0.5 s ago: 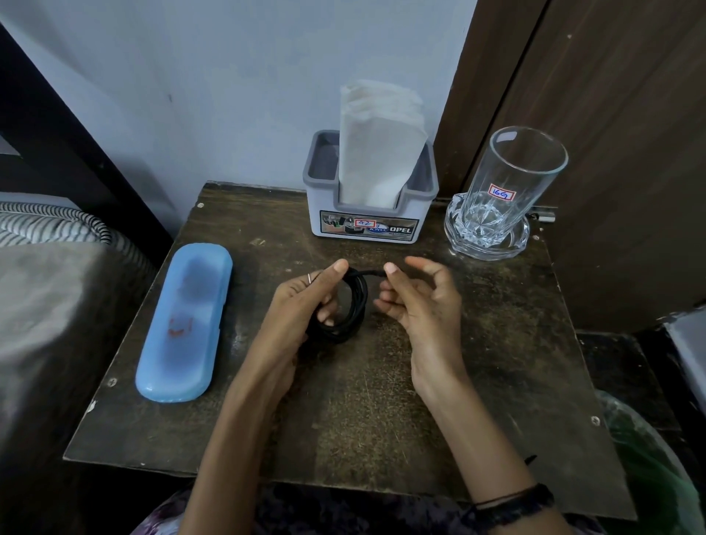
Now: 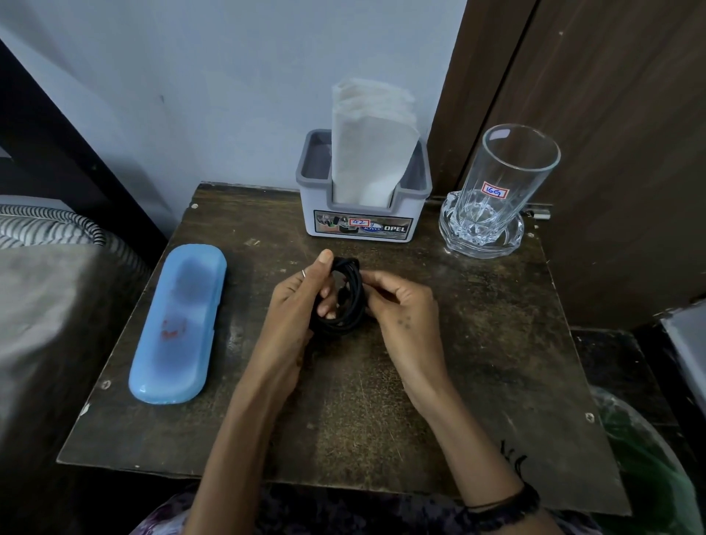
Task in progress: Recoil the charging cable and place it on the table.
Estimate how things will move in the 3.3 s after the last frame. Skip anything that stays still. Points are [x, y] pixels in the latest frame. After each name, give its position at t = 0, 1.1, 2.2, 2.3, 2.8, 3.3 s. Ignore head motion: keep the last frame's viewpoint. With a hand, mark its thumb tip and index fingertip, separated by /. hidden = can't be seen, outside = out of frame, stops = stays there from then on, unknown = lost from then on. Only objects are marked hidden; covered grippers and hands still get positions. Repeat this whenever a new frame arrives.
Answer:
black charging cable: [341, 296] [317, 293] [271, 206] stops
light blue plastic case: [179, 322] [179, 322] [179, 322] [179, 322] [179, 322] [174, 294]
left hand: [329, 248]/[326, 297] [314, 254]/[304, 269] [275, 227]/[282, 217] [274, 228]/[284, 215] [243, 278]/[254, 255] [179, 342]/[150, 303]
right hand: [356, 284]/[344, 271] [326, 292]/[327, 279] [275, 232]/[262, 216] [276, 234]/[269, 209] [233, 288]/[233, 239] [193, 349]/[172, 294]

